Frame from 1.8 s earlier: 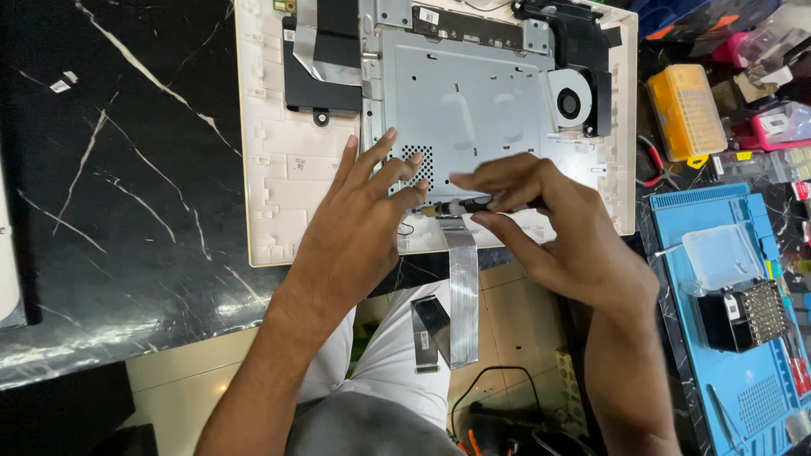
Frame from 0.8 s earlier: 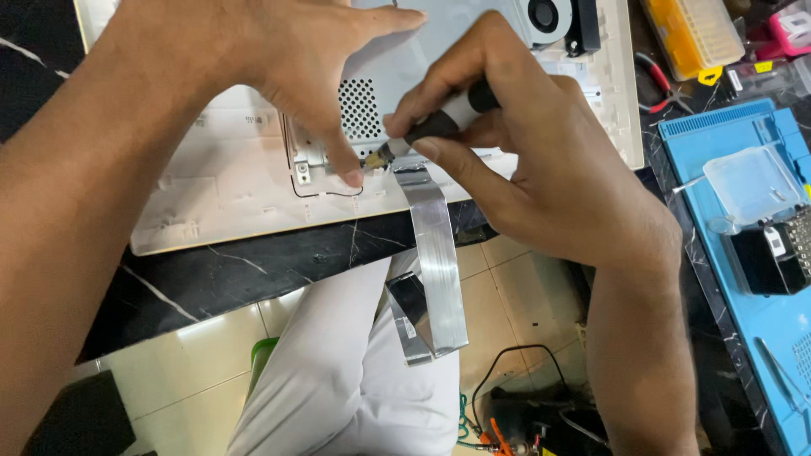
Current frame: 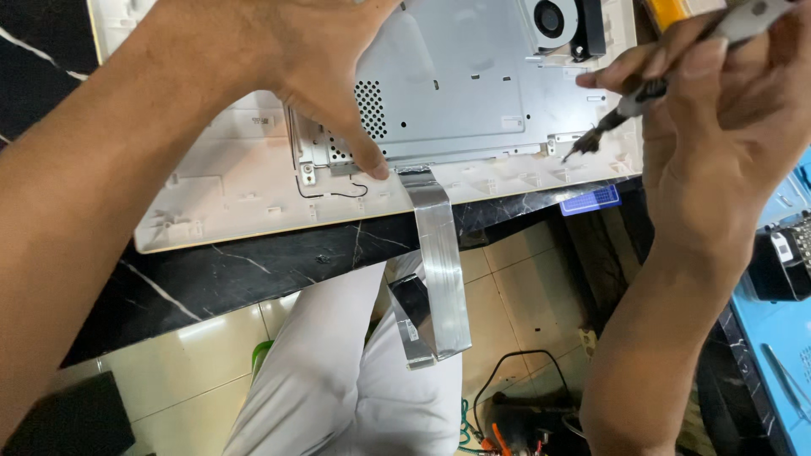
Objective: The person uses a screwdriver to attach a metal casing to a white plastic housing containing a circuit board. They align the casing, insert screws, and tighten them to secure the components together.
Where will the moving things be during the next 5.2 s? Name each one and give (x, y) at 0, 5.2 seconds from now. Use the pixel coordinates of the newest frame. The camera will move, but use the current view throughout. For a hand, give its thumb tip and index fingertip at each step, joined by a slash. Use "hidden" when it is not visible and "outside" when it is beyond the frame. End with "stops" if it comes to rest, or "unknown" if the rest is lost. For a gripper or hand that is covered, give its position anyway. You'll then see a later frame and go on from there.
black and gray screwdriver: (672, 79) (557, 102)
left hand: (377, 185)/(375, 33) (384, 147)/(390, 12)
right hand: (695, 51)/(705, 8) (517, 141)/(547, 57)

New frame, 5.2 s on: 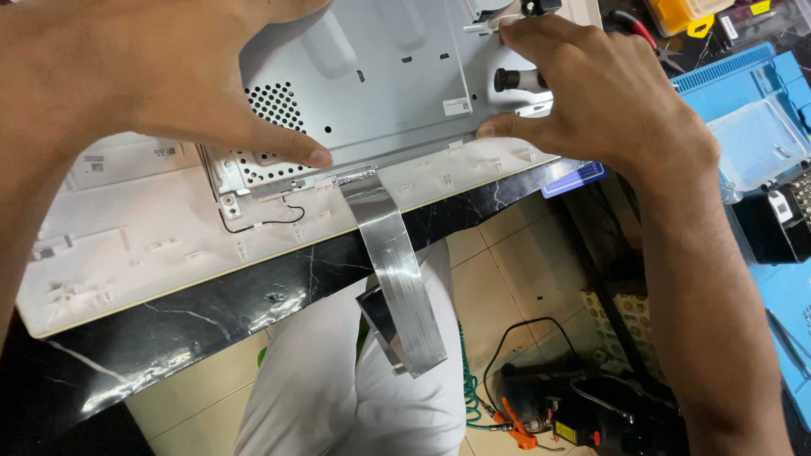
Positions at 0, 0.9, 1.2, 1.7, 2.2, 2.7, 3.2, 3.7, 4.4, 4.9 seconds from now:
black and gray screwdriver: (522, 80) (535, 72) (554, 67) (548, 80) (538, 83) (538, 81) (541, 81) (635, 32) (655, 64) (602, 98)
left hand: (323, 162)/outside (299, 202)/(274, 72) (322, 186)/(315, 35) (315, 192)/(324, 11) (318, 200)/(332, 6) (313, 202)/(326, 5) (314, 207)/(332, 4) (347, 195)/outside (476, 155)/(498, 131) (434, 162)/(455, 138)
right hand: (481, 130)/(506, 27) (487, 120)/(511, 35) (522, 120)/(513, 30) (521, 125)/(505, 40) (520, 126)/(509, 39) (522, 127)/(509, 43) (523, 128)/(510, 40) (562, 92)/outside outside/(810, 23) (697, 63)/(669, 40)

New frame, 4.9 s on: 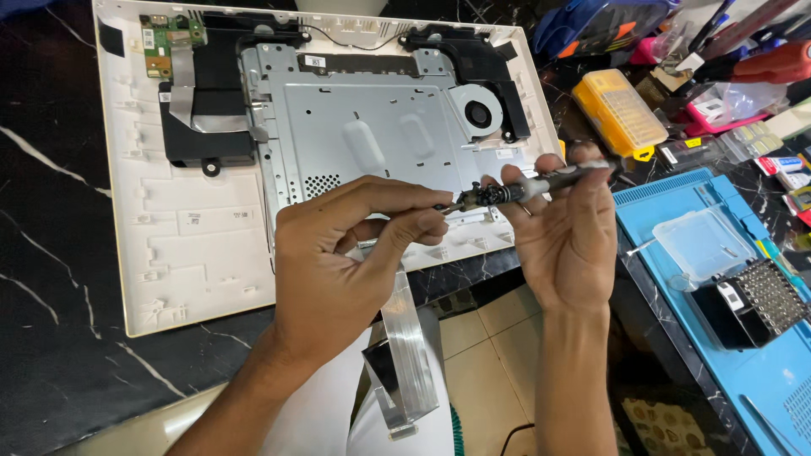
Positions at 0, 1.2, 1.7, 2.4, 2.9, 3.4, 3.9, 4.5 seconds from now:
black and gray screwdriver: (532, 187) (493, 220) (442, 208) (396, 74) (368, 86) (391, 86) (403, 97) (406, 103)
left hand: (433, 211)/(444, 199) (395, 207)/(404, 189) (291, 235)/(311, 192) (276, 228)/(283, 56) (270, 215)/(292, 72) (290, 191)/(297, 66) (298, 169)/(308, 92) (303, 185)/(290, 100)
right hand: (597, 174)/(579, 160) (536, 234)/(554, 232) (453, 202)/(482, 182) (382, 73)/(352, 20) (334, 124)/(333, 80) (363, 139)/(371, 94) (365, 133)/(365, 95) (369, 139)/(370, 109)

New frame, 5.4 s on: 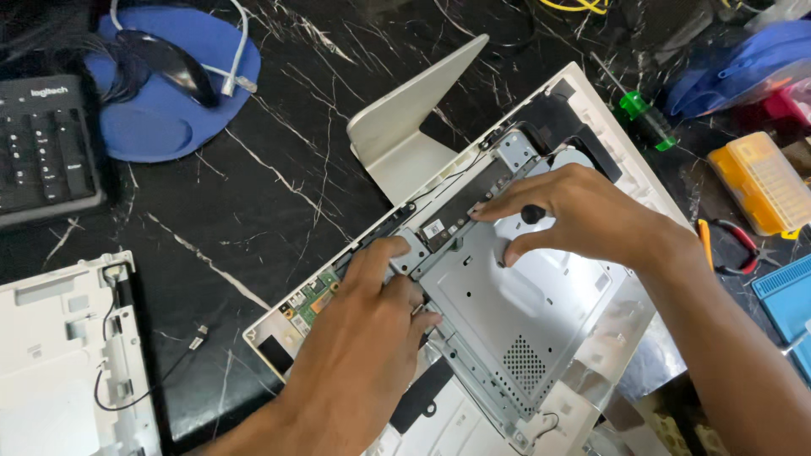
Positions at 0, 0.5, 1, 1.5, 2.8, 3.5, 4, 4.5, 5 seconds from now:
black and gray screwdriver: (533, 214) (546, 223) (639, 255) (651, 275) (633, 272) (637, 274) (633, 271) (642, 274) (643, 274)
gray perforated metal casing: (526, 298) (526, 298) (526, 298) (531, 283) (534, 282) (539, 284) (535, 285) (535, 289) (540, 271)
left hand: (435, 319)/(408, 313) (431, 320)/(425, 254) (540, 421)/(515, 236) (579, 390)/(521, 224) (581, 339)/(557, 208) (583, 348)/(569, 205) (581, 351)/(561, 205) (585, 344)/(553, 207) (585, 352)/(593, 206)
right hand: (499, 265)/(473, 221) (505, 263)/(480, 211) (588, 293)/(602, 225) (611, 317)/(641, 245) (603, 315)/(638, 278) (604, 320)/(646, 286) (604, 318)/(639, 279) (610, 322)/(659, 295) (611, 323)/(655, 287)

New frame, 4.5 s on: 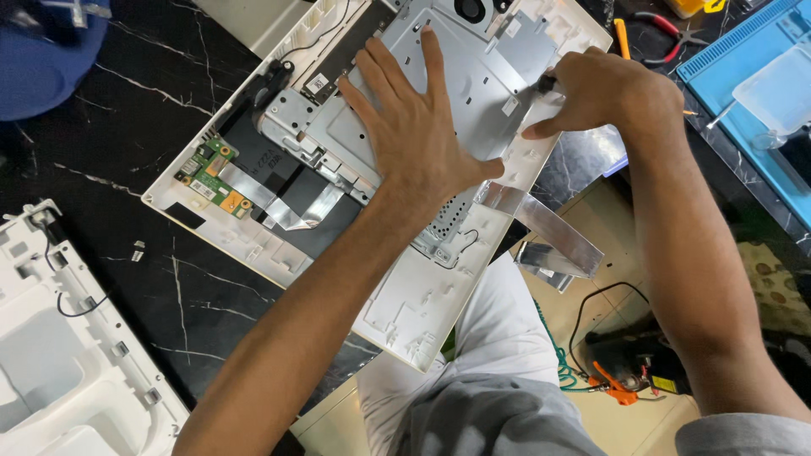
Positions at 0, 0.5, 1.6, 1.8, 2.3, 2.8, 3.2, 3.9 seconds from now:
black and gray screwdriver: (546, 84) (549, 84) (549, 82) (549, 82) (548, 84) (559, 80) (566, 77) (559, 77)
gray perforated metal casing: (441, 127) (433, 104) (242, 25) (270, 40) (342, 57) (387, 86) (430, 135) (430, 118)
left hand: (503, 167)/(423, 30) (502, 172)/(449, 9) outside (390, 22)/outside (454, 82)/outside (494, 118)/outside (507, 189)/(427, 40) (506, 174)/(418, 28)
right hand: (525, 140)/(571, 102) (527, 141)/(568, 96) (520, 136)/(568, 103) (522, 138)/(567, 104) (522, 141)/(562, 105) (521, 139)/(569, 94) (536, 124)/(571, 96) (540, 107)/(571, 102)

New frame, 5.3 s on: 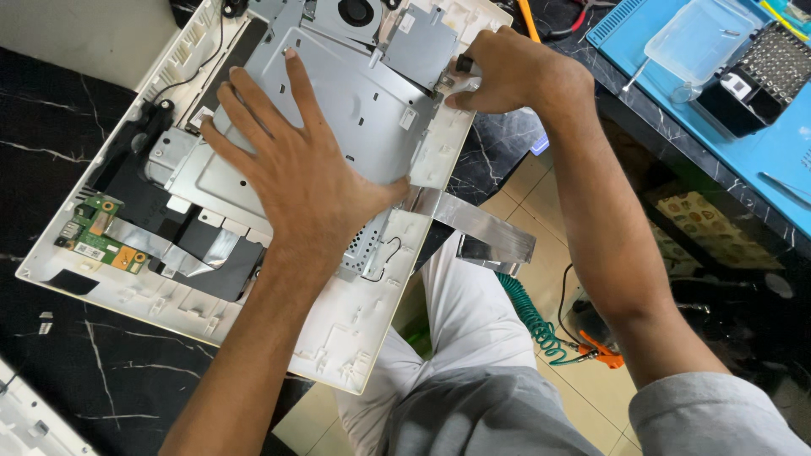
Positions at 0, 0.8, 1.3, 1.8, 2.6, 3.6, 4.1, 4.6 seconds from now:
gray perforated metal casing: (323, 142) (315, 125) (323, 129) (330, 134) (316, 133) (314, 131) (312, 119) (326, 132)
left hand: (428, 182)/(287, 55) (417, 171)/(281, 27) (421, 170)/(291, 34) (428, 183)/(306, 37) (416, 174)/(289, 31) (414, 178)/(289, 33) (409, 168)/(280, 28) (425, 176)/(299, 38)
right hand: (449, 104)/(483, 87) (449, 107)/(476, 86) (449, 107)/(476, 81) (448, 107)/(488, 88) (449, 107)/(468, 79) (447, 107)/(485, 85) (451, 109)/(463, 81) (447, 107)/(480, 89)

